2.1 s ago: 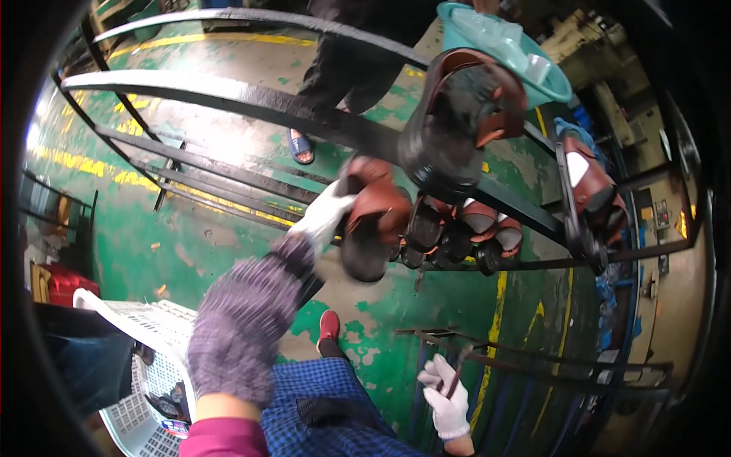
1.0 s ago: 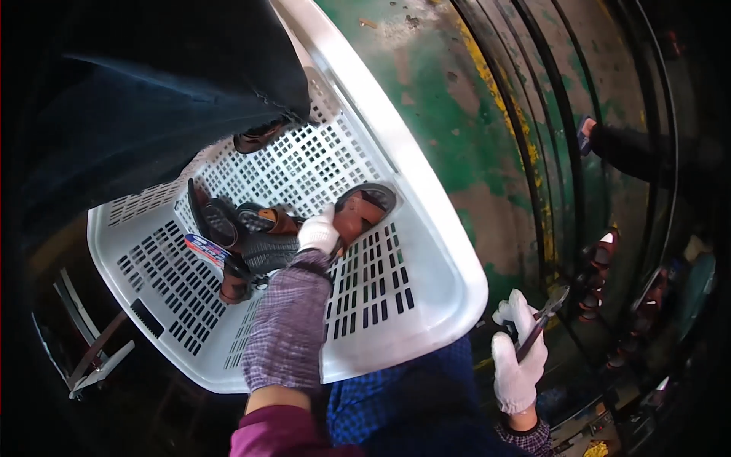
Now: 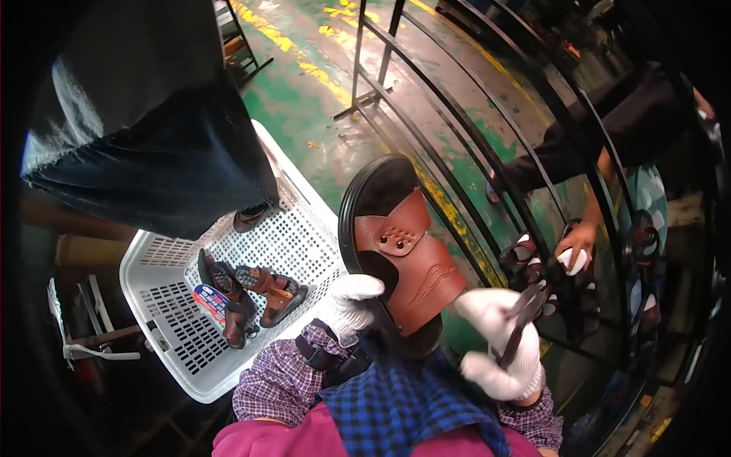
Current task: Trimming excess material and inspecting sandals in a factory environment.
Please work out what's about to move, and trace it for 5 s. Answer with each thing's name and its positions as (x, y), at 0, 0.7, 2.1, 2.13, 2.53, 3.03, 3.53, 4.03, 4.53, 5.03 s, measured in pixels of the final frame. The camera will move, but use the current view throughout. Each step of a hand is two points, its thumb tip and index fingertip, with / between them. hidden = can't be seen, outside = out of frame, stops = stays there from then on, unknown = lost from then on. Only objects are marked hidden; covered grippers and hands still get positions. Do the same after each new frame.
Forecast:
red-handled cutting pliers: (523, 318) (413, 286) (482, 276) (492, 263) hidden hidden hidden hidden (505, 149) (497, 166)
brown leather sandal: (397, 254) (423, 233) (423, 251) (431, 248) (482, 241) (446, 226) (417, 194) (416, 25) (351, 99) (351, 99)
left hand: (374, 282)/(403, 242) (393, 299)/(416, 270) (370, 227)/(414, 208) (382, 225)/(417, 204) (478, 318)/(430, 204) (449, 276)/(442, 231) (353, 206)/(368, 204) (354, 276)/(343, 270) (353, 242)/(339, 248) (418, 176)/(380, 152)
right hand: (449, 360)/(457, 307) (417, 334)/(423, 296) (466, 298)/(478, 253) (458, 293)/(464, 256) (477, 282)/(448, 277) (452, 271)/(443, 269) (427, 219)/(422, 210) (419, 40)/(425, 46) (496, 153)/(497, 168) (491, 177)/(493, 187)

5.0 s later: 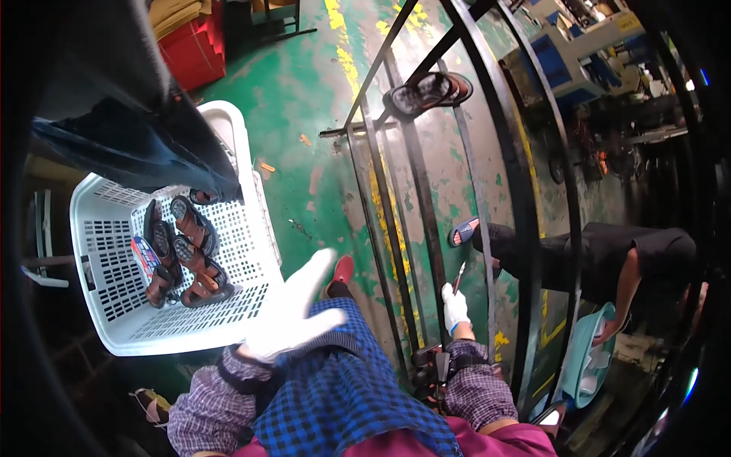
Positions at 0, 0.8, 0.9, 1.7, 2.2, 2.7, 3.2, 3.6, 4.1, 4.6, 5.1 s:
red-handled cutting pliers: (459, 275) (431, 329) (427, 335) (330, 370) (349, 369) (332, 442) (247, 416) (246, 409) outside hidden hidden
brown leather sandal: (194, 225) (194, 225) (194, 225) (207, 265) (285, 364) (253, 381) (265, 363) (263, 361) (249, 377) (279, 384) (323, 322)
left hand: (346, 317)/(326, 257) (372, 399)/(394, 363) (285, 345)/(286, 307) (197, 270)/(200, 264) outside/(296, 446) (207, 403)/(254, 378) (238, 414)/(259, 393) (236, 413)/(258, 393) (214, 388)/(252, 385) (268, 434)/(242, 343) (216, 360)/(198, 305)
right hand: (447, 285)/(445, 291) (414, 338)/(413, 343) (415, 342)/(414, 345) (307, 375)/(303, 364) (306, 371)/(331, 337) (282, 427)/(306, 413) (259, 440)/(258, 431) (255, 433)/(258, 425) (314, 451)/(344, 430) (297, 403)/(253, 393) (312, 338)/(318, 325)

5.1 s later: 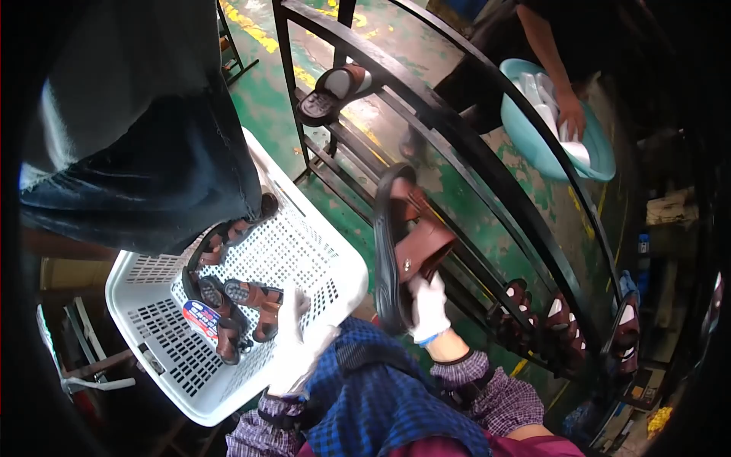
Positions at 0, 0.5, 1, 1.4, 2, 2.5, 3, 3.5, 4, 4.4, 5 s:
red-handled cutting pliers: hidden hidden (413, 252) (285, 306) (358, 326) (458, 341) (407, 270) (392, 159) (393, 162) (365, 179) (391, 279)
brown leather sandal: (408, 246) (390, 154) (352, 123) stops
brown leather sandal: (254, 216) (254, 216) (241, 244) (242, 319) (353, 303) (341, 328) (298, 303) (349, 158) (392, 154) (401, 154) (401, 154)
brown leather sandal: hidden hidden hidden hidden hidden hidden hidden hidden hidden (223, 257) (215, 272)
left hand: (328, 332)/(287, 287) (248, 286)/(231, 271) (245, 257)/(243, 258) (247, 354)/(256, 340) (299, 367)/(292, 347) (329, 346)/(351, 313) (270, 305)/(311, 278) (274, 281)/(274, 260) (209, 287)/(203, 274) (219, 273)/(214, 257) (219, 276)/(218, 272)
right hand: (406, 266)/(403, 257) (422, 186)/(431, 177) (394, 266)/(398, 248) (297, 334)/(291, 309) (378, 325)/(334, 342) (403, 364)/(404, 322) (379, 316)/(374, 274) (360, 166)/(371, 144) (372, 162)/(377, 156) (354, 180)/(353, 171) (364, 301)/(362, 281)

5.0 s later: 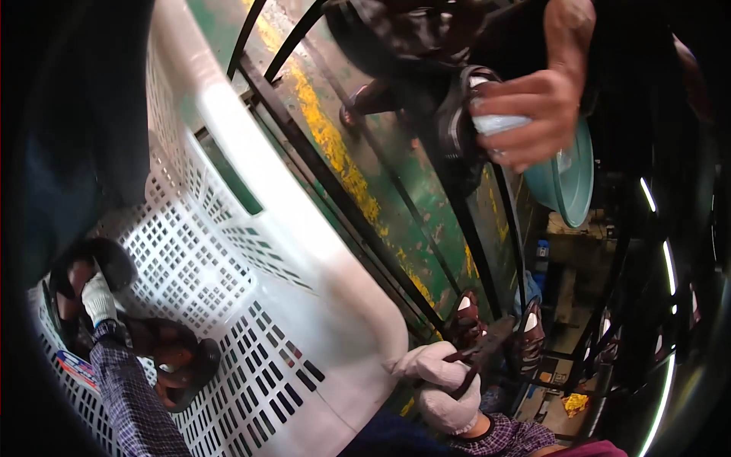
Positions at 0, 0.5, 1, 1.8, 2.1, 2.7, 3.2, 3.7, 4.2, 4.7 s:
red-handled cutting pliers: (480, 352) (520, 375) (577, 437) (585, 433) outside outside hidden hidden hidden hidden
brown leather sandal: (94, 274) (159, 387) hidden outside outside outside outside (460, 434) outside outside
left hand: (99, 280)/(97, 272) (146, 392)/(125, 349) unknown
right hand: (418, 391)/(409, 357) (499, 438)/(478, 408) outside (574, 446)/(583, 439) (595, 449)/(621, 437) outside unknown

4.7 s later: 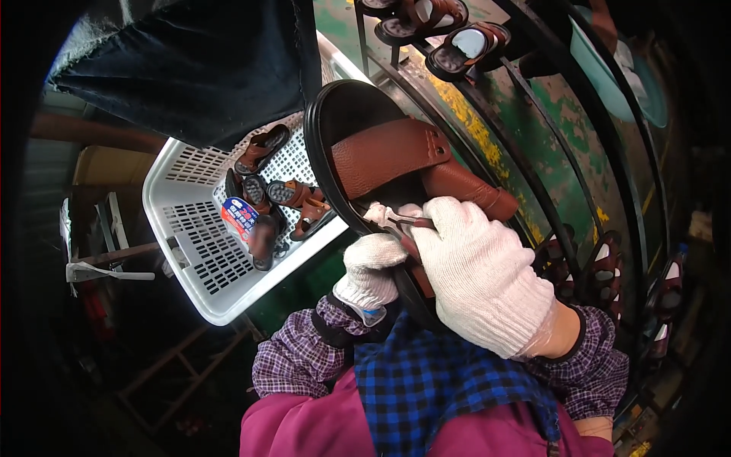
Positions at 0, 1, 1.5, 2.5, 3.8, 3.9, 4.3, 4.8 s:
red-handled cutting pliers: (394, 221) (541, 198) hidden hidden hidden hidden hidden (460, 228)
brown leather sandal: (386, 183) (393, 199) (454, 182) (501, 79) stops
brown leather sandal: hidden hidden (299, 151) (299, 151) (462, 194) (460, 193) (436, 201) (379, 192)
left hand: (396, 254)/(388, 216) (377, 199)/(396, 180) (478, 257)/(402, 162) (292, 184)/(279, 168) (360, 226)/(359, 195) (366, 227)/(364, 195) (427, 216)/(424, 172) (375, 178)/(399, 168)
right hand: (426, 256)/(428, 228) (489, 232)/(498, 163) (466, 228)/(433, 241) (503, 123)/(515, 122) (492, 225)/(444, 233) (492, 227)/(446, 235) (452, 251)/(421, 237) (437, 252)/(442, 217)

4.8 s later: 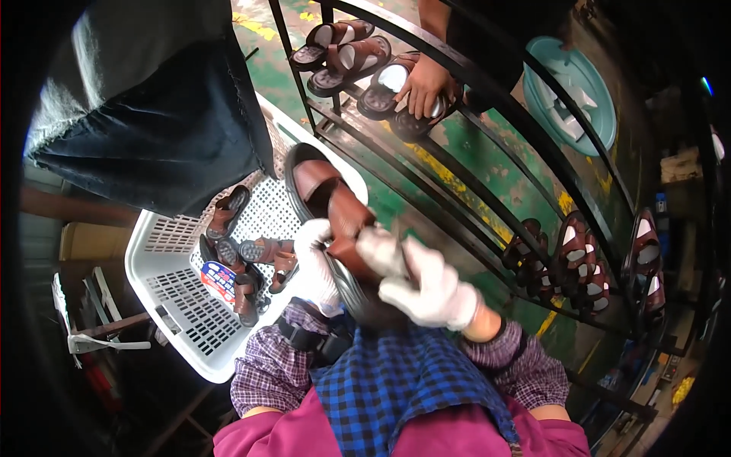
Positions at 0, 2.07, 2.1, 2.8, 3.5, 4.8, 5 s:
red-handled cutting pliers: (400, 254) (355, 218) (355, 216) (452, 282) (378, 259) (360, 247) (357, 252)
brown leather sandal: (340, 234) (351, 115) stops
brown leather sandal: (271, 257) (284, 191) (287, 190) (307, 282) (304, 287) stops
left hand: (324, 226)/(344, 212) (254, 218)/(265, 205) (263, 220)/(276, 205) (310, 255)/(375, 237) (319, 266)/(356, 239) (339, 278)/(364, 252) (347, 282)/(369, 255)
right hand: (386, 278)/(381, 248) (335, 250)/(345, 196) (333, 248)/(340, 190) (429, 352)/(404, 288) (407, 280)/(407, 254) (381, 270)/(387, 256) (380, 268)/(388, 257)

